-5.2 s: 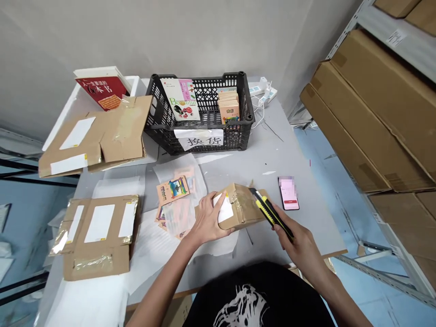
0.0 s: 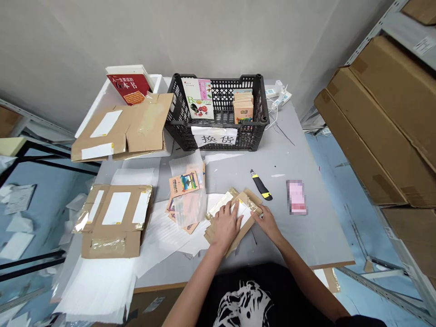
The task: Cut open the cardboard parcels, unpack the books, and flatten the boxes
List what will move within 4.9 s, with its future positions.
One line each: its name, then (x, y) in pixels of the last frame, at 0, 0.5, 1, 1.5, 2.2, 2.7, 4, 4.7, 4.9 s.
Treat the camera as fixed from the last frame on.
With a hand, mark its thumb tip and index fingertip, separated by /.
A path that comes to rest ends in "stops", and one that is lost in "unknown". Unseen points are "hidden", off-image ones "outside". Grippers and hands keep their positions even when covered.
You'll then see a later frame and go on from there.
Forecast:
small taped cardboard box with white labels: (232, 220) (233, 221) (232, 225) (231, 225) (238, 220) (239, 220) (230, 230) (224, 228) (223, 227)
black and yellow utility knife: (262, 186) (262, 186) (262, 186) (262, 186) (262, 186) (262, 186) (261, 187) (261, 202) (261, 200)
left hand: (240, 216)/(238, 201) (229, 212)/(240, 198) (225, 212)/(236, 200) (217, 235)/(217, 225) (225, 234)/(226, 230) (223, 229)/(220, 221) (229, 219)/(225, 224) (232, 215)/(226, 221) (232, 214)/(226, 221)
right hand: (252, 212)/(253, 206) (253, 211)/(253, 206) (254, 211)/(253, 206) (252, 209)/(251, 204) (240, 209)/(248, 188) (245, 210)/(250, 193) (267, 191)/(262, 187) (266, 203)/(256, 200) (268, 202)/(258, 201)

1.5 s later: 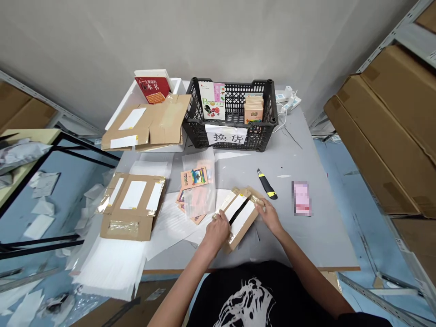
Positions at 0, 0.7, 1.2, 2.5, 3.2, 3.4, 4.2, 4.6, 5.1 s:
small taped cardboard box with white labels: (236, 217) (243, 213) (244, 213) (236, 218) (231, 216) (229, 216) (225, 219) (226, 221) (227, 222)
black and yellow utility knife: (267, 185) (267, 185) (267, 185) (266, 184) (267, 192) (267, 191) (266, 191) (266, 194) (266, 196)
left hand: (222, 225)/(223, 216) (230, 224)/(231, 221) (229, 219)/(226, 212) (235, 208)/(232, 213) (239, 205)/(233, 210) (238, 205)/(232, 211) (243, 218)/(231, 216) (245, 219)/(234, 221) (238, 210)/(225, 220)
right hand: (257, 204)/(257, 200) (246, 203)/(254, 184) (250, 204)/(256, 189) (272, 189)/(267, 185) (271, 195)/(262, 194) (273, 194)/(263, 195) (269, 197)/(260, 197) (268, 201)/(262, 202) (269, 204)/(261, 205)

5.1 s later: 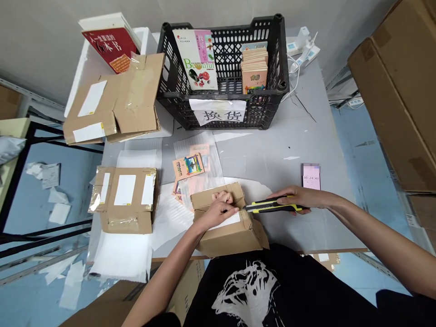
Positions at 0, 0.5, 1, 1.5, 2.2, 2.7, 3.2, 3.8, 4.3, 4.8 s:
small taped cardboard box with white labels: (226, 223) (220, 204) (222, 202) (230, 211) (225, 216) (232, 225) (221, 232) stops
black and yellow utility knife: (274, 205) (280, 175) (262, 179) (252, 199) (252, 199) (252, 199) (252, 199) (259, 180) (253, 215) (257, 211)
left hand: (239, 208)/(225, 219) (231, 195)/(225, 203) (249, 210)/(238, 209) (254, 241)/(240, 230) (214, 220)/(216, 207) (207, 209)/(206, 193) (204, 220)/(212, 198) (210, 219)/(220, 201) (211, 220)/(220, 203) (212, 221)/(223, 203)
right hand: (275, 203)/(265, 199) (289, 178)/(283, 168) (266, 178)/(263, 170) (246, 183)/(248, 187) (249, 238)/(239, 230) (242, 257)/(235, 258) (252, 285)/(238, 267) (269, 188)/(268, 178) (267, 207)/(258, 197) (268, 206)/(256, 199)

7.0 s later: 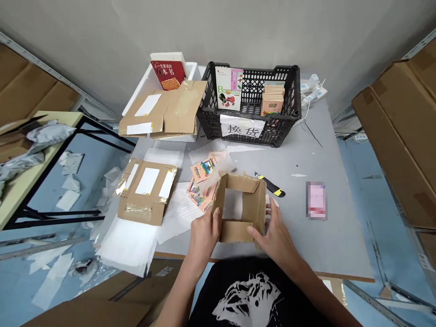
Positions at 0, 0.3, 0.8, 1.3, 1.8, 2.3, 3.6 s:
small taped cardboard box with white labels: (240, 208) (244, 192) (242, 184) (248, 185) (240, 181) (242, 193) (235, 207)
left hand: (215, 209)/(218, 212) (220, 205)/(223, 203) (204, 201)/(190, 191) (248, 213)/(248, 215) (241, 187)/(237, 182) (243, 208)/(241, 206) (214, 213)/(209, 210)
right hand: (254, 223)/(270, 195) (266, 196)/(265, 187) (269, 208)/(265, 210) (268, 202)/(264, 198) (269, 211)/(264, 193) (272, 222)/(264, 205) (258, 209)/(265, 201)

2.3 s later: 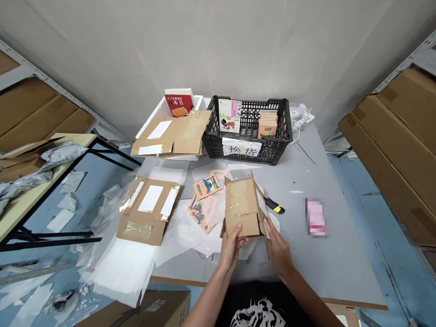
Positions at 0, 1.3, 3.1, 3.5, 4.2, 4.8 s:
small taped cardboard box with white labels: (244, 207) (237, 223) (154, 211) (153, 211) (141, 220) (177, 223)
flattened cardboard box with white labels: (149, 209) (149, 209) hidden (125, 223) hidden hidden
left hand: (245, 221)/(243, 221) (216, 230)/(211, 227) unknown
right hand: (273, 237)/(265, 219) (259, 225)/(266, 217) (166, 200)/(174, 185) (167, 197)/(178, 187) (163, 198)/(171, 198) (199, 209)/(204, 212)

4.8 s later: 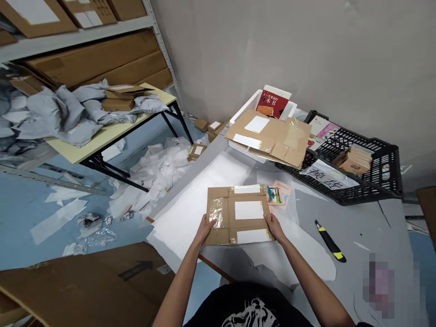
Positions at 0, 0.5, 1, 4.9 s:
small taped cardboard box with white labels: (238, 215) (241, 214) (260, 206) outside
left hand: (218, 217)/(213, 215) (218, 216)/(215, 214) (233, 206)/(231, 201) outside
right hand: (264, 213)/(263, 216) (267, 216)/(267, 216) (290, 216)/(290, 217) outside

